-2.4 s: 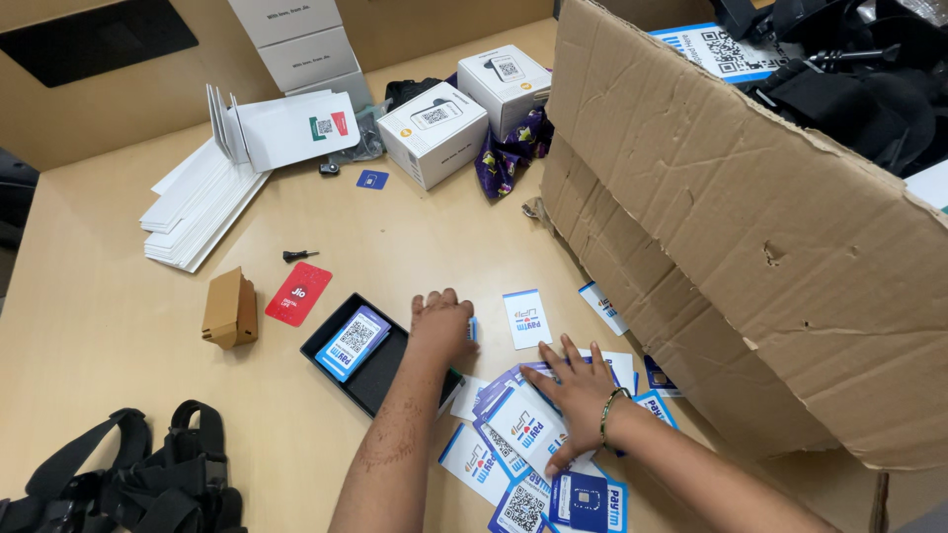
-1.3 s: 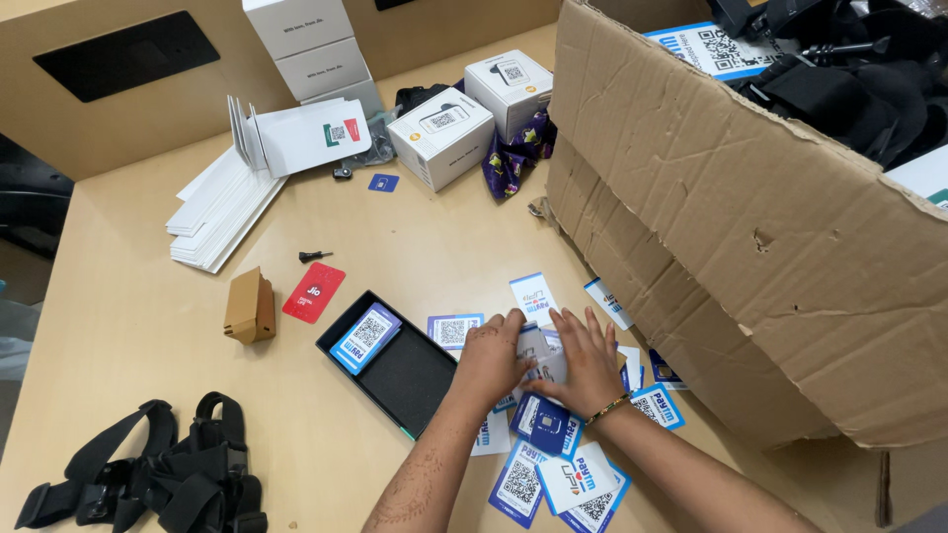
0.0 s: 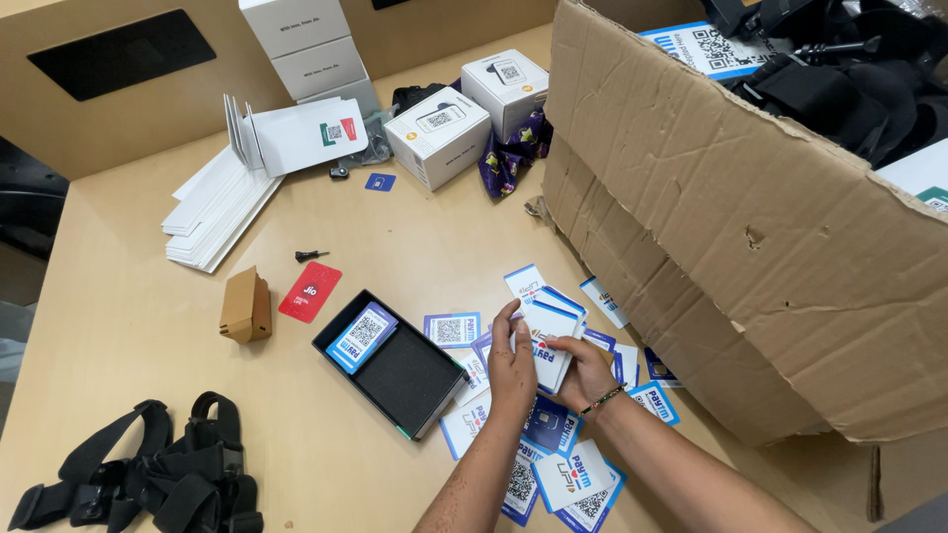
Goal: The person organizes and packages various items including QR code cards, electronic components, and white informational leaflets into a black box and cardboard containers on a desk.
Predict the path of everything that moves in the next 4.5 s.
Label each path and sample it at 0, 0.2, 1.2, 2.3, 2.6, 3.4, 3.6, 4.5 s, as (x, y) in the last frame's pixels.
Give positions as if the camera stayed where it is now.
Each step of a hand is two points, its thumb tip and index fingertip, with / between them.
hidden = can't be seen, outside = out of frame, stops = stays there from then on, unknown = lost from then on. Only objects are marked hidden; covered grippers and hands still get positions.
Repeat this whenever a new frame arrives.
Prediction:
stack of Paytm QR cards: (547, 338) (562, 343) (576, 363) (577, 355) (568, 366) (554, 362) (557, 343) (561, 389)
left hand: (522, 325)/(517, 303) (553, 334)/(527, 298) (521, 398)/(507, 320) (507, 302)/(498, 302) (500, 309)/(497, 302) (531, 327)/(522, 309) (525, 330)/(495, 304) (572, 441)/(580, 320)
right hand: (551, 337)/(538, 334) (561, 342)/(543, 334) (566, 334)/(553, 345) (589, 304)/(559, 324) (557, 318)/(546, 331) (568, 308)/(539, 322) (607, 294)/(558, 303) (547, 345)/(530, 353)

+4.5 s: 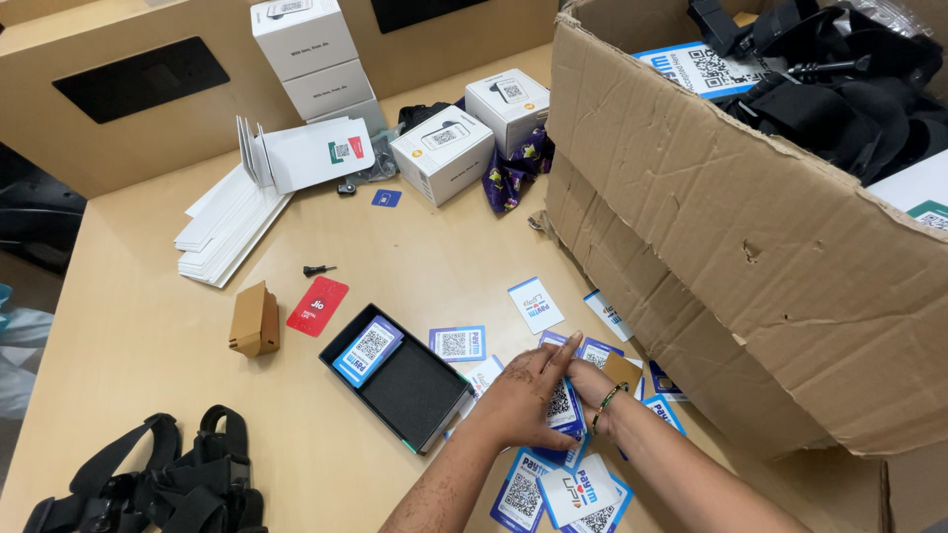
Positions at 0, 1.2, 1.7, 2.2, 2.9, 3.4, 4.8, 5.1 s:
small brown cardboard piece: (622, 372) (622, 372) (622, 372) (622, 372) (622, 372) hidden (598, 382) (597, 379)
stack of Paytm QR cards: (561, 400) (550, 352) (544, 360) (521, 372) (382, 388) (392, 387) stops
white Paytm UPI card: (607, 314) (607, 314) (607, 314) (607, 314) (607, 314) (599, 303) (581, 315) (583, 311)
white Paytm UPI card: (484, 434) (484, 434) (484, 434) (484, 434) (484, 434) (484, 434) (475, 402) (481, 389)
blue Paytm QR card: (458, 343) (458, 343) (458, 343) (458, 343) (458, 343) (475, 326) hidden hidden
left hand: (573, 452)/(579, 331) (557, 387)/(511, 329) (552, 380)/(518, 337) (528, 415)/(521, 385) (467, 366)/(442, 329) (478, 329)/(446, 301) (556, 368)/(504, 334) (576, 381)/(527, 325)
right hand: (548, 355)/(531, 364) (555, 342)/(545, 322) (541, 347)/(533, 347) (523, 382)/(514, 345) (530, 386)/(536, 349) (565, 352)/(597, 313) (586, 420)/(597, 337) (585, 419)/(594, 336)

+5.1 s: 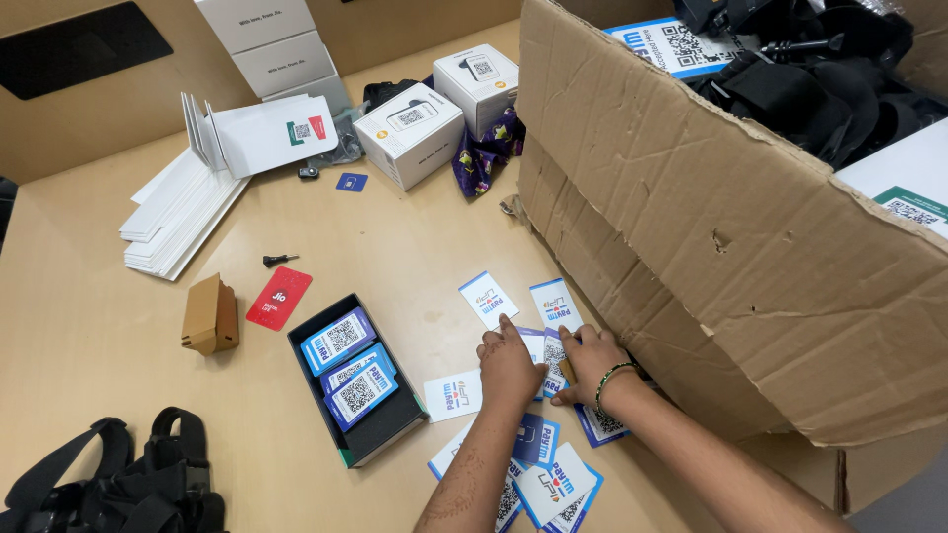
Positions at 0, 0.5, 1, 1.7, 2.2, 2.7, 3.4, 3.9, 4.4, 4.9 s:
small brown cardboard piece: (566, 370) (557, 364) hidden hidden hidden hidden (542, 345) stops
stack of Paytm QR cards: (533, 355) (524, 356) (478, 334) (515, 356) (520, 351) (551, 371) (567, 348) (573, 339) stops
white Paytm UPI card: (487, 299) (487, 299) (487, 299) (487, 299) (487, 299) (487, 299) (493, 308) (491, 296) (504, 301) (518, 305)
white Paytm UPI card: (555, 306) (555, 306) (555, 306) (555, 306) (555, 306) (555, 306) (555, 306) (555, 306) (534, 298) hidden
left hand: (547, 371)/(497, 317) (538, 367)/(507, 341) (484, 329)/(461, 326) (506, 329)/(489, 323) (490, 324)/(485, 324) (552, 395)/(530, 343) (527, 322)/(473, 286) (495, 308)/(459, 287) (524, 342)/(527, 274) (517, 311)/(498, 288)
right hand: (555, 409)/(564, 326) (542, 398)/(537, 319) (535, 347)/(536, 329) (533, 333)/(531, 312) (540, 326)/(517, 330) (547, 357)/(526, 351) (548, 331)/(547, 322) (559, 327)/(567, 291) (561, 339)/(568, 303) (566, 320)/(573, 307)

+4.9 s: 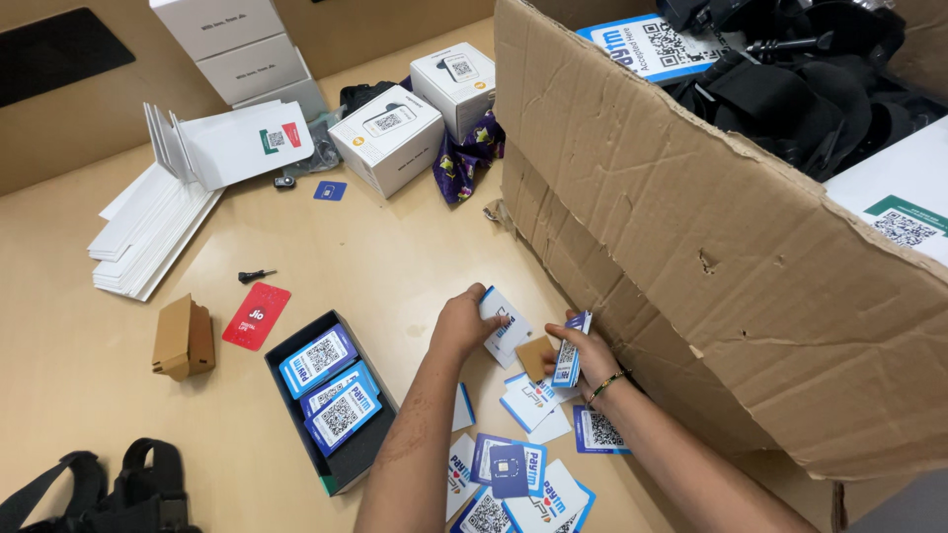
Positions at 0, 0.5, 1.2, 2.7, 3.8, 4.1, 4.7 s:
small brown cardboard piece: (535, 357) (535, 357) (516, 325) (464, 289) stops
stack of Paytm QR cards: (570, 351) (551, 339) (580, 357) (570, 361) (537, 401) (522, 392) (515, 387)
left hand: (507, 322)/(486, 298) (566, 493)/(552, 417) (541, 386)/(530, 346) (525, 339)/(514, 337) (559, 459)/(513, 323) (546, 436)/(497, 322) (537, 393)/(484, 320)
right hand: (559, 330)/(565, 314) (542, 318)/(527, 323) (563, 348)/(575, 320) (556, 337)/(550, 339) (527, 344)/(496, 361) (516, 344)/(492, 362) (524, 352)/(514, 344)

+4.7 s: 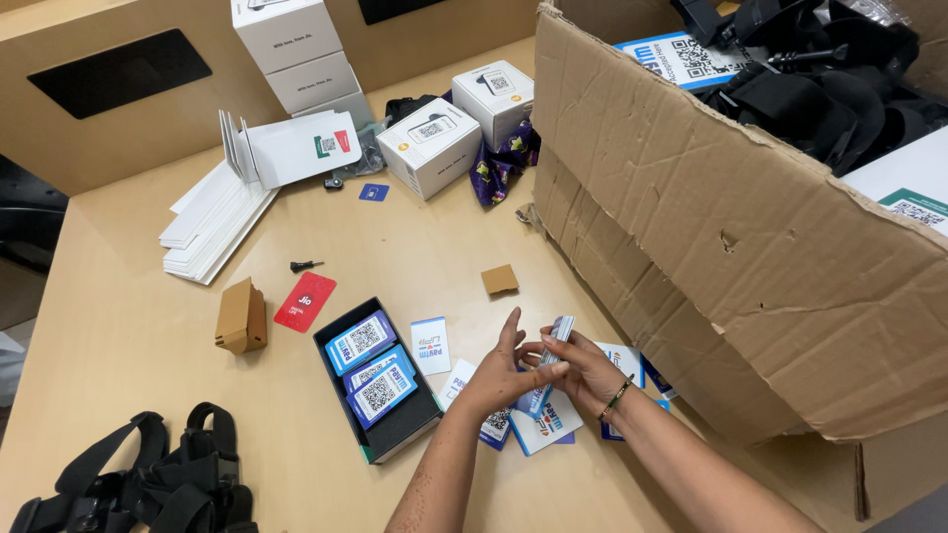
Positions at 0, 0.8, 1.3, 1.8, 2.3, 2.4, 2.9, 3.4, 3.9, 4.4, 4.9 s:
stack of Paytm QR cards: (544, 367) (439, 360) (374, 399) stops
stack of Paytm QR cards: hidden hidden hidden hidden (502, 374) (509, 367) (533, 354) (549, 344) (538, 342) (574, 376) (579, 369)
purple SIM card holder: hidden (512, 381) (512, 381) (512, 381) (500, 369) (509, 362) (536, 358) hidden hidden hidden hidden
left hand: (564, 375)/(516, 309) (441, 393)/(425, 342) (515, 402)/(473, 351) (515, 397)/(468, 358) (517, 405)/(491, 346) (517, 404)/(509, 337) (548, 375)/(507, 350) (559, 361)/(530, 327) (554, 359)/(538, 334) (571, 401)/(553, 356) (572, 395)/(555, 360)
right hand: (552, 339)/(543, 333) (538, 360)/(539, 333) (570, 386)/(593, 346) (543, 376)/(565, 334) (554, 400)/(575, 344) (553, 402)/(570, 348) (550, 393)/(570, 345) (550, 397)/(571, 345) (567, 399)/(600, 333) (575, 413)/(606, 339) (577, 404)/(627, 338)

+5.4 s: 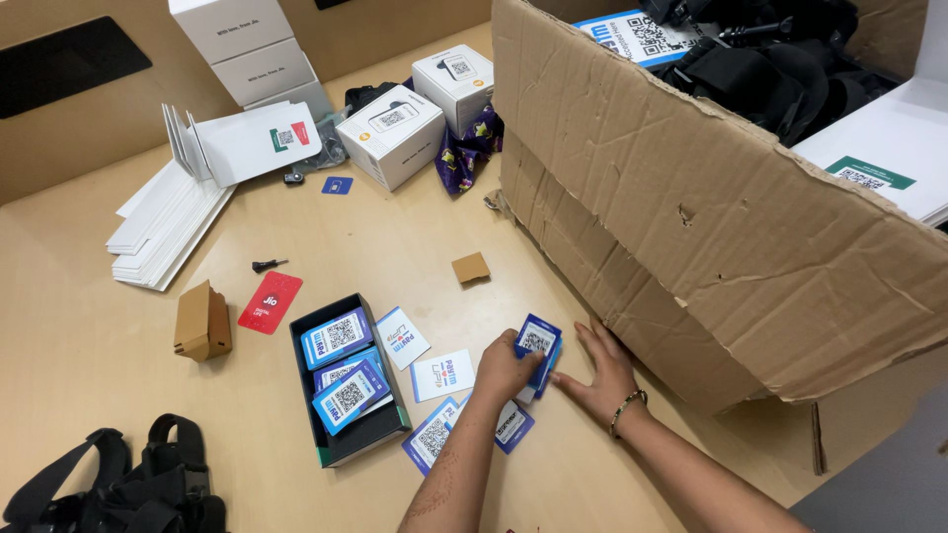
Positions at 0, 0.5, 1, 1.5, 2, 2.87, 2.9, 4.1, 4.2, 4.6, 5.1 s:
stack of Paytm QR cards: (536, 349) (544, 364) (554, 360) (544, 373) (534, 387) (559, 374) (558, 374) (554, 380) (553, 383) (557, 387) (557, 369)
white Paytm UPI card: (401, 338) (401, 338) (401, 338) (401, 338) (401, 338) (401, 338) (401, 338) (453, 348) (457, 346) (465, 369) hidden
left hand: (544, 353)/(527, 345) (510, 356)/(482, 333) (503, 430)/(466, 384) (567, 422)/(538, 363) (541, 443)/(529, 331) (479, 381)/(449, 356) (482, 376)/(453, 353) (471, 372)/(422, 330) (466, 368)/(438, 335) (466, 376)/(451, 359) (514, 435)/(470, 366)
right hand: (552, 378)/(578, 323) (551, 336)/(521, 336) (547, 337)/(535, 337) (539, 346)/(520, 349) (522, 382)/(506, 373) (543, 350)/(538, 351) (542, 351)/(537, 351) (542, 357)/(537, 356) (540, 360)/(534, 358) (542, 356)/(537, 362) (543, 340)/(541, 344)

